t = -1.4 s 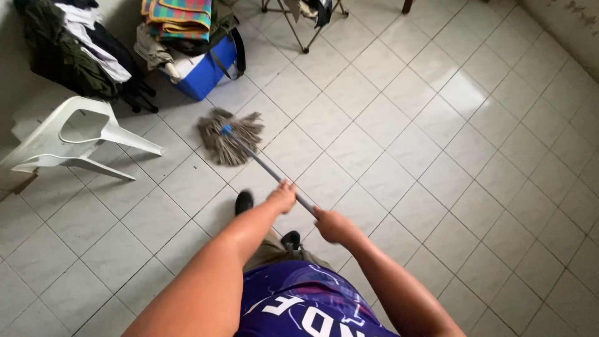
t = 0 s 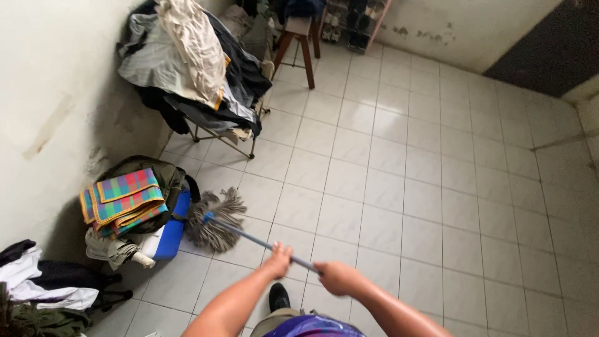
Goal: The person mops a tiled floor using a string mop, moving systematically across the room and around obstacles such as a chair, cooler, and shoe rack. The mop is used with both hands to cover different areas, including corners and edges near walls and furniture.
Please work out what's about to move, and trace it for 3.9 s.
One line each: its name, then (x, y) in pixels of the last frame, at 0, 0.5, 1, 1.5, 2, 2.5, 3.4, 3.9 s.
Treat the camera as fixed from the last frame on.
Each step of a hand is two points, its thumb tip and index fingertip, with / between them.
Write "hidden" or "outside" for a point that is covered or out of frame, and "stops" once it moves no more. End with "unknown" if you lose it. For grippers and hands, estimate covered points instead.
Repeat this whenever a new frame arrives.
string mop with grey handle: (209, 217) (257, 203) (224, 173) (279, 185) (287, 175) (291, 170) (272, 123) (250, 143)
left hand: (293, 260)/(292, 252) (327, 263)/(328, 258) (299, 223)/(298, 217) (354, 210)/(354, 217) (365, 199)/(365, 206) (354, 176)/(345, 174) (324, 125)/(317, 126) (317, 138)/(311, 138)
right hand: (325, 279)/(321, 277) (362, 286)/(361, 277) (333, 241)/(325, 228) (403, 220)/(394, 216) (418, 201)/(413, 204) (386, 158)/(394, 159) (340, 80)/(349, 90) (340, 95)/(338, 104)

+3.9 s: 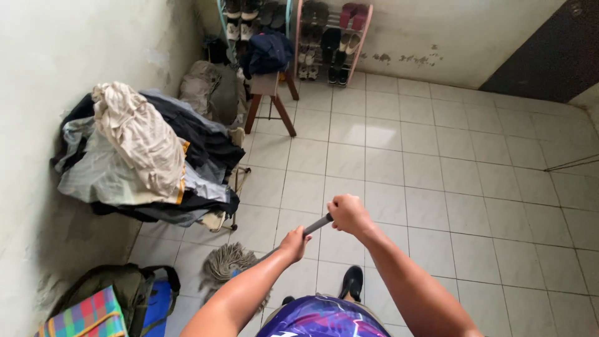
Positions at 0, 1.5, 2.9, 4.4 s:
string mop with grey handle: (234, 272) (335, 219) (271, 183) (332, 151)
left hand: (312, 237)/(305, 236) (382, 215)/(374, 213) (346, 186)/(339, 184) (397, 159)/(393, 156)
right hand: (330, 203)/(329, 212) (417, 194)/(420, 201) (379, 161)/(379, 165) (445, 121)/(443, 125)

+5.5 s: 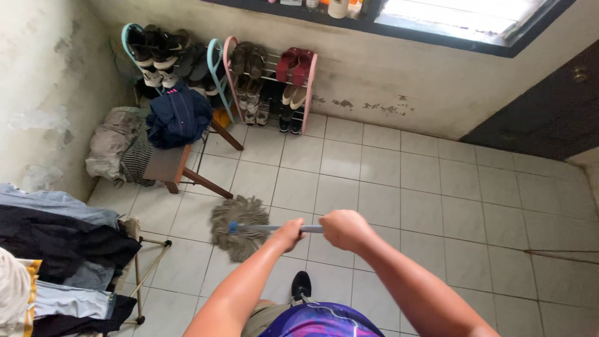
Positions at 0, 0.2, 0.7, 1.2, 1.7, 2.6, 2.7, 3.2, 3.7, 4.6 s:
string mop with grey handle: (233, 227) (218, 220) (296, 201) (222, 225) (278, 187) (255, 159) (238, 158) (274, 160) (341, 162) (370, 160)
left hand: (305, 236)/(301, 231) (298, 236)/(294, 231) (354, 243)/(351, 239) (310, 255)/(306, 250) (339, 240)/(336, 234) (304, 211)/(302, 206) (296, 207)/(294, 203) (339, 203)/(339, 200) (391, 202)/(389, 199) (413, 211)/(412, 208)
right hand: (329, 232)/(335, 236) (325, 239)/(331, 237) (386, 260)/(391, 269) (345, 261)/(346, 263) (364, 251)/(364, 256) (316, 218)/(318, 222) (312, 209)/(313, 214) (375, 195)/(379, 199) (436, 197)/(439, 206) (454, 210)/(454, 221)

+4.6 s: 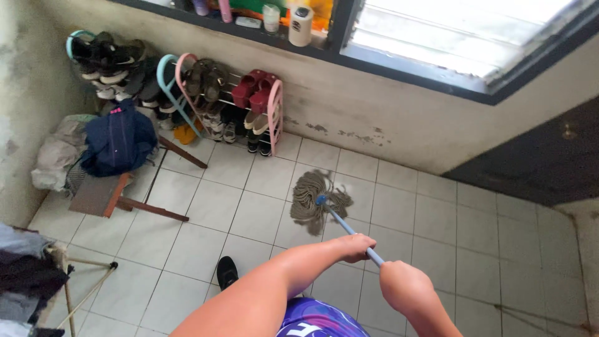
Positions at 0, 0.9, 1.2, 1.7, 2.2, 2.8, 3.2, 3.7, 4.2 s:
string mop with grey handle: (321, 199) (292, 173) (260, 174) (232, 163) (243, 166) (383, 152) (322, 165) (400, 157) (381, 154)
left hand: (365, 256)/(365, 253) (350, 213)/(348, 210) (327, 206)/(325, 203) (303, 197)/(301, 193) (316, 187)/(313, 181) (440, 196)/(437, 193) (392, 203)/(391, 199) (443, 211)/(442, 207) (433, 218)/(433, 214)
right hand: (391, 280)/(391, 292) (386, 222)/(387, 224) (364, 200)/(365, 205) (334, 193)/(335, 196) (352, 174)/(354, 174) (499, 187)/(500, 195) (452, 195)/(446, 194) (496, 207)/(498, 215) (496, 222)/(494, 226)

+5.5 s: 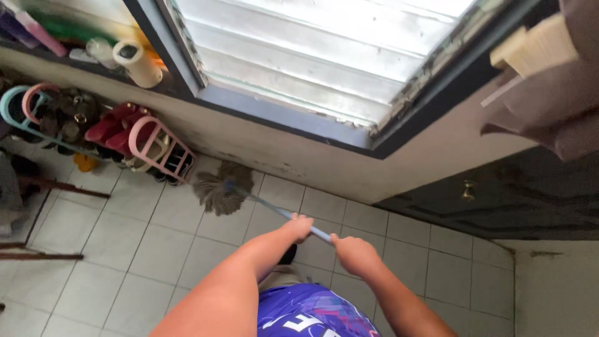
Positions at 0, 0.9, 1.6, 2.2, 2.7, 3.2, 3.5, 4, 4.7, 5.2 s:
string mop with grey handle: (229, 186) (253, 235) (227, 260) outside outside outside outside outside outside outside
left hand: (311, 235)/(308, 228) (334, 252)/(330, 249) (316, 274)/(309, 267) outside outside outside outside outside outside outside
right hand: (344, 251)/(336, 238) (383, 277)/(371, 267) (350, 311)/(336, 294) outside outside outside outside outside outside outside

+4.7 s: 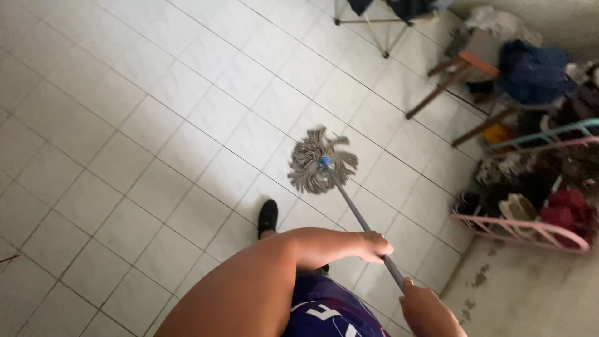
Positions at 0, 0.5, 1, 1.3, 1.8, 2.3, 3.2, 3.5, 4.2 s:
string mop with grey handle: (325, 163) (216, 128) (225, 125) (189, 104) (220, 115) (270, 113) (234, 81) (219, 81) (241, 69)
left hand: (378, 260)/(377, 256) (297, 201)/(297, 200) (305, 199)/(303, 201) (278, 168)/(280, 166) (303, 181)/(309, 184) (347, 196)/(345, 201) (310, 165)/(306, 171) (290, 166)/(285, 168) (291, 161)/(288, 163)
right hand: (401, 300)/(407, 288) (318, 226)/(321, 214) (325, 229)/(329, 214) (293, 190)/(297, 177) (332, 203)/(331, 187) (370, 221)/(373, 208) (321, 185)/(326, 177) (299, 182)/(303, 168) (301, 180)/(309, 168)

